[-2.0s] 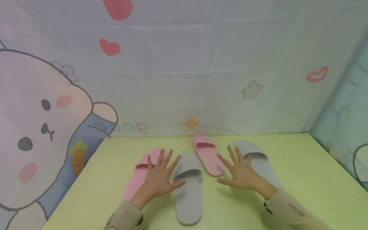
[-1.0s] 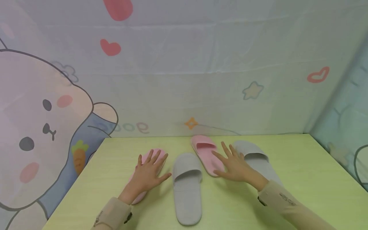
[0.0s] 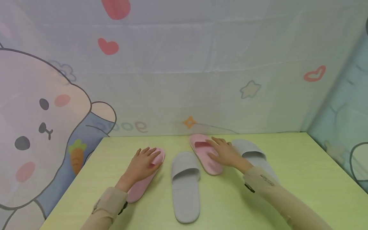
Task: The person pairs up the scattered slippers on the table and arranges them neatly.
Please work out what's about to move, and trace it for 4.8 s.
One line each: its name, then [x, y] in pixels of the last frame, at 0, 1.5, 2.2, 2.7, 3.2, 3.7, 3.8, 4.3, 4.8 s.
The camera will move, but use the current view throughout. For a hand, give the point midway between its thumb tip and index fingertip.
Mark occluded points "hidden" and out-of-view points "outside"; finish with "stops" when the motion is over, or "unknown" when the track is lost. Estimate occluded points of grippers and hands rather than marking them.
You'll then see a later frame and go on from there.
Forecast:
pink slipper: [142, 175] [143, 175] [142, 175] [141, 175] [140, 175] [140, 175] [140, 175] [139, 177] [138, 182]
pink slipper: [206, 154] [207, 154] [209, 156] [212, 159] [214, 162] [216, 165] [216, 165] [218, 168] [219, 173]
right hand: [204, 145] [194, 142] [197, 144] [198, 146] [199, 147] [201, 149] [201, 150] [202, 153] [205, 157]

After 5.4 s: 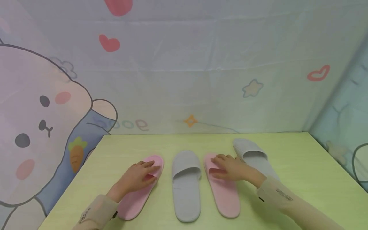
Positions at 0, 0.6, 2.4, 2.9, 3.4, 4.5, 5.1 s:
pink slipper: [141, 186] [141, 188] [134, 187] [125, 186] [125, 186] [124, 187] [121, 187]
pink slipper: [223, 184] [221, 193] [185, 218] [171, 220] [161, 221] [147, 212] [141, 216]
left hand: [158, 169] [159, 170] [152, 169] [143, 169] [142, 169] stops
right hand: [209, 164] [211, 172] [197, 205] [182, 207] [171, 208] [155, 203] [148, 215]

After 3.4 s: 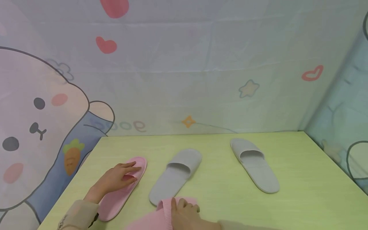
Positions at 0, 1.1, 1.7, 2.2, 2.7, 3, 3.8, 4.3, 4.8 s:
pink slipper: [160, 222] [145, 213] [140, 217] [136, 218] [135, 217] [135, 212] [141, 199] [145, 193] [146, 193]
left hand: [140, 170] [140, 170] [137, 170] [137, 170] [136, 171] [136, 170] [136, 169] [135, 170] [130, 176]
right hand: [169, 208] [153, 203] [146, 216] [141, 219] [141, 214] [144, 208] [149, 185] [152, 180] [149, 184]

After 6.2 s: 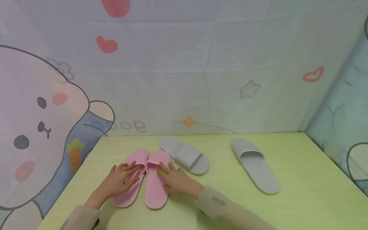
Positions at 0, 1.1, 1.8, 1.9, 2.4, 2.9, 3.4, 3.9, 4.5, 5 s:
gray slipper: [184, 155] [184, 155] [184, 155] [184, 155] [184, 155] [190, 155] [199, 157] [205, 159] stops
left hand: [142, 169] [150, 162] [176, 157] [178, 157] [183, 156] [194, 155] [205, 157] [209, 158] [204, 158] [204, 158]
right hand: [160, 173] [169, 171] [219, 168] [224, 167] [239, 160] [240, 156] [242, 157] stops

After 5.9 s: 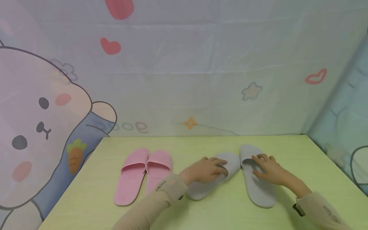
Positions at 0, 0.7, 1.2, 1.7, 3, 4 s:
gray slipper: [213, 176] [208, 176] [201, 177] [196, 178] [187, 178] hidden
gray slipper: [257, 174] [245, 177] [237, 179] [226, 180] [216, 177] hidden
left hand: [220, 170] [216, 167] [208, 163] [202, 165] [192, 164] unknown
right hand: [247, 161] [242, 163] [234, 165] [224, 166] [212, 164] unknown

